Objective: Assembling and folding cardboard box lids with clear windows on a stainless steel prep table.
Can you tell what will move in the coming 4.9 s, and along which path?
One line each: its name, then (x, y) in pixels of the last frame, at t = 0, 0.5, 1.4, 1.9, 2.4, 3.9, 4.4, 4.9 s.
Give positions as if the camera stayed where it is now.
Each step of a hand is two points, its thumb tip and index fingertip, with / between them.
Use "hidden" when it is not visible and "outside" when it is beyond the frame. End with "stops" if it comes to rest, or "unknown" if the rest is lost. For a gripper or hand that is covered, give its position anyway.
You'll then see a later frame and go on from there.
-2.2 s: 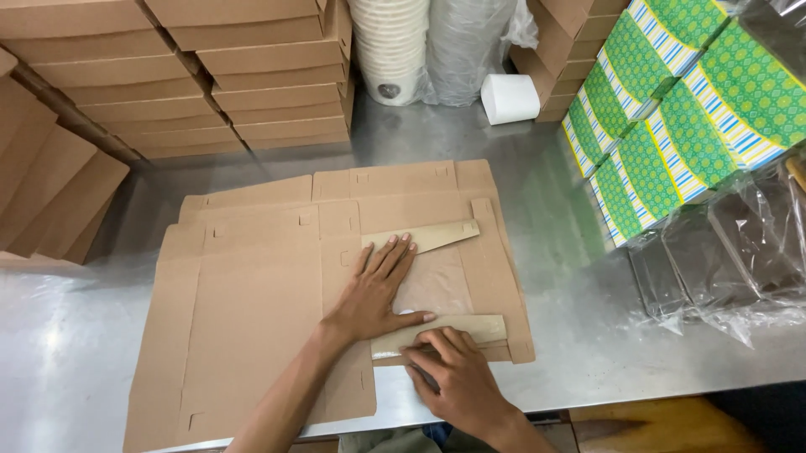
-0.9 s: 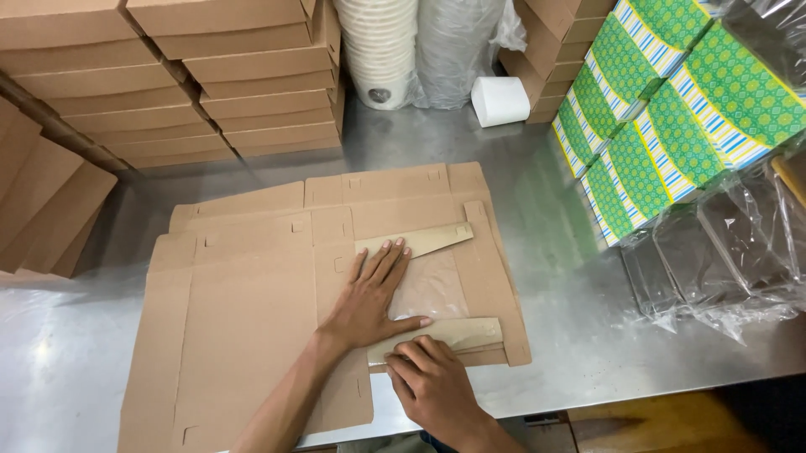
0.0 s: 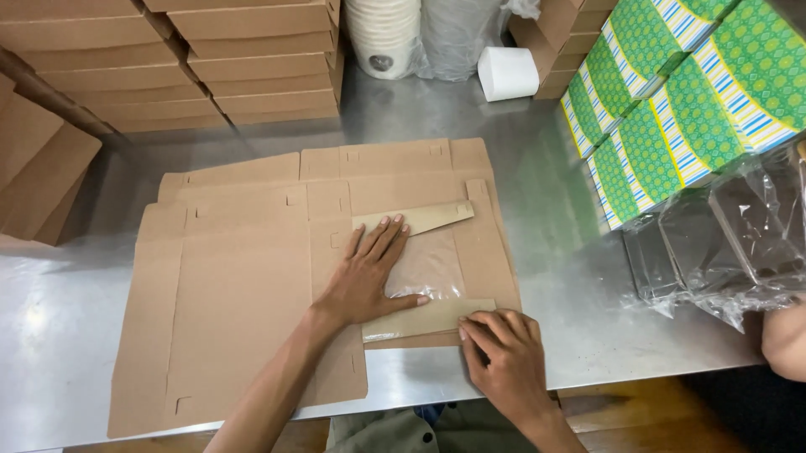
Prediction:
left hand: (426, 301)/(408, 226) (430, 303)/(415, 230) (471, 309)/(445, 231) stops
right hand: (462, 332)/(459, 323) (457, 227)/(455, 214) (470, 205)/(472, 199) (446, 208)/(455, 202) (392, 217)/(405, 214) (391, 210)/(408, 206) (391, 214)/(409, 209) (453, 205)/(463, 197)

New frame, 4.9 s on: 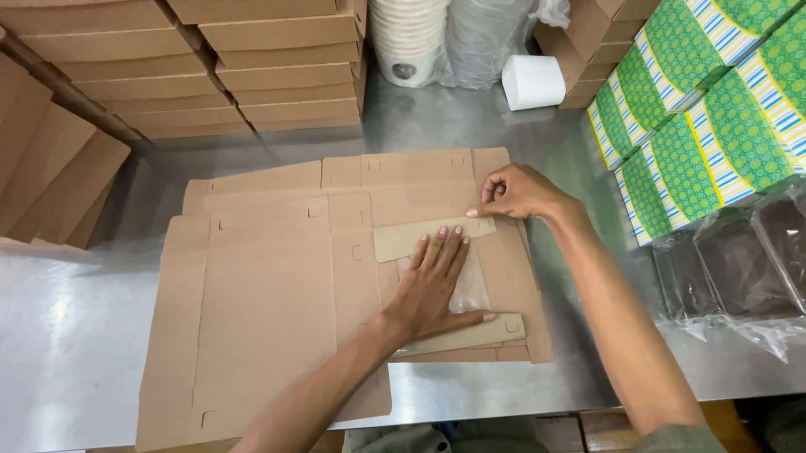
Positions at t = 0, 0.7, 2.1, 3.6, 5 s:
flat brown cardboard box blank with clear window: (340, 302) (344, 300) (368, 288) (380, 283) (377, 288)
left hand: (492, 323)/(467, 243) (471, 298)/(460, 241) (438, 350)/(436, 388) (489, 389)/(499, 349) (402, 330)/(405, 303)
right hand: (477, 217)/(487, 209) (470, 212)/(486, 201) (468, 206)/(463, 216) (475, 210)/(476, 171) (439, 348)/(438, 298)

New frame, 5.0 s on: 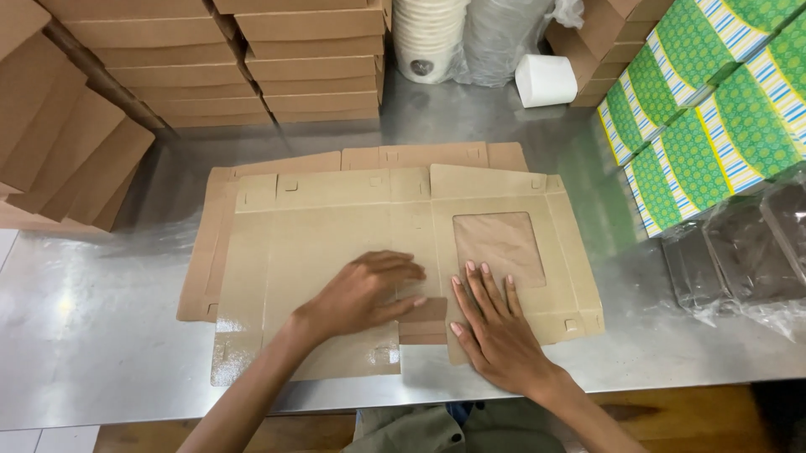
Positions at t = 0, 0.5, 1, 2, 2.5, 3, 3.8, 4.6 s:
left hand: (423, 305)/(424, 281) (416, 282)/(415, 238) (412, 279)/(415, 238) (413, 279)/(415, 239) (415, 269)/(415, 240) (415, 213)/(408, 167) (420, 248)/(418, 218) (429, 272)/(423, 238)
right hand: (456, 326)/(455, 278) (446, 350)/(433, 322) (410, 346)/(392, 318) (407, 343)/(392, 319) (448, 333)/(434, 315) (404, 291)/(432, 295) (419, 281)/(438, 296) (409, 219)/(395, 206)

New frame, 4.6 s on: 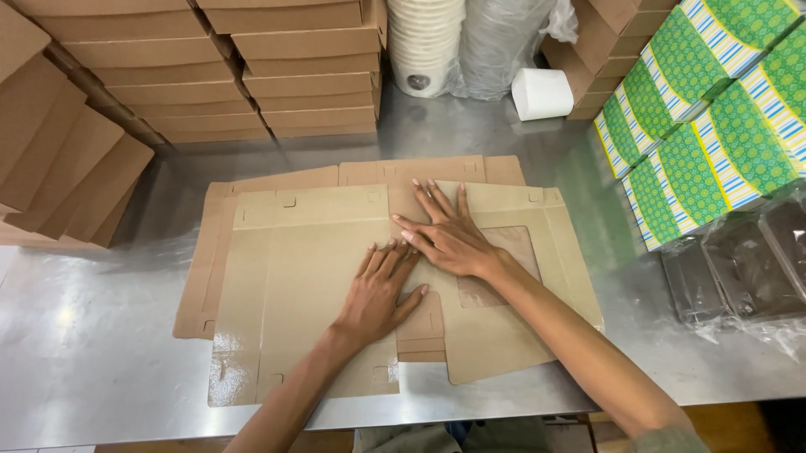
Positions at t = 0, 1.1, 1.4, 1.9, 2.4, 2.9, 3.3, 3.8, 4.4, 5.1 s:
flat brown cardboard box blank with clear window: (399, 282) (399, 281) (399, 281) (398, 281) (398, 280) (400, 279) (399, 282) (392, 254) (417, 252) (412, 264)
left hand: (426, 288)/(420, 254) (423, 288)/(419, 255) (424, 287)/(418, 253) (426, 287)/(419, 252) (423, 288)/(418, 253) (425, 286)/(419, 251) (400, 251)/(401, 219) (389, 174)/(375, 179) (422, 289)/(460, 283) (416, 338)/(410, 342)
right hand: (406, 235)/(392, 221) (398, 240)/(384, 229) (410, 241)/(395, 229) (435, 235)/(419, 222) (399, 239)/(384, 225) (411, 238)/(396, 222) (433, 327)/(440, 304) (441, 325)/(434, 323) (440, 302)/(433, 240) (474, 309)/(457, 298)

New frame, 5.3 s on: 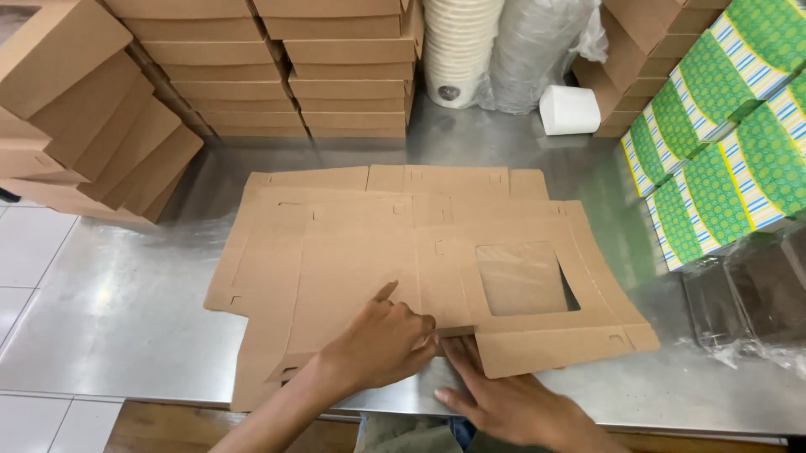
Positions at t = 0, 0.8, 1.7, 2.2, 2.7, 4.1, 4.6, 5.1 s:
flat brown cardboard box blank with clear window: (426, 274) (415, 276) (415, 268) (414, 267) (412, 266) (414, 266) (415, 278) (416, 277)
left hand: (431, 339)/(418, 344) (434, 302)/(439, 295) (441, 292)/(443, 263) (436, 291)/(441, 264) (440, 293)/(441, 264) (436, 294)/(444, 264) (426, 241)/(434, 218) (437, 230)/(433, 184)
right hand: (440, 391)/(444, 340) (451, 372)/(439, 331) (463, 338)/(442, 316) (433, 344)/(409, 316) (485, 344)/(463, 317) (429, 325)/(422, 322) (423, 320)/(445, 297) (424, 314)/(444, 299)

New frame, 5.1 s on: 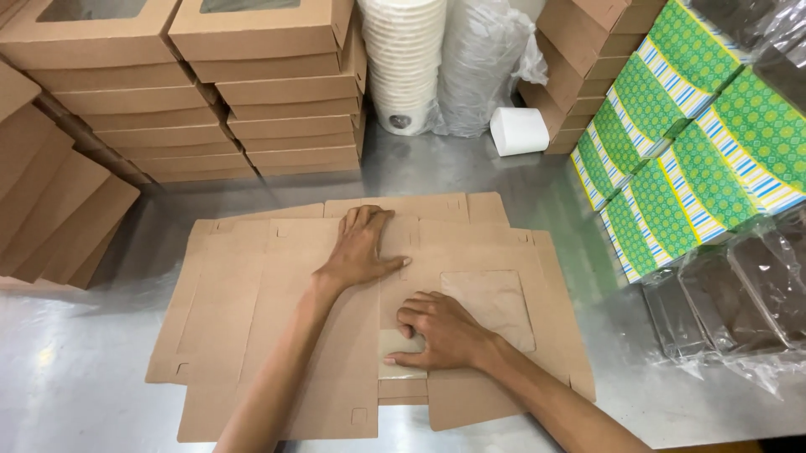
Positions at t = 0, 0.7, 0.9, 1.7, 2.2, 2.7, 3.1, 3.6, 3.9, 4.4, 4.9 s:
left hand: (399, 264)/(392, 216) (400, 266)/(388, 218) (399, 264)/(392, 212) (414, 331)/(412, 290) (415, 332)/(414, 293) stops
right hand: (392, 359)/(412, 339) (389, 358)/(412, 339) (390, 358)/(412, 338) (424, 297)/(430, 292) (425, 276)/(412, 260) (402, 253)/(400, 232) (413, 257)/(422, 204) (390, 255)/(418, 207) (406, 255)/(420, 208) (411, 258)/(424, 207) (386, 259)/(420, 209)

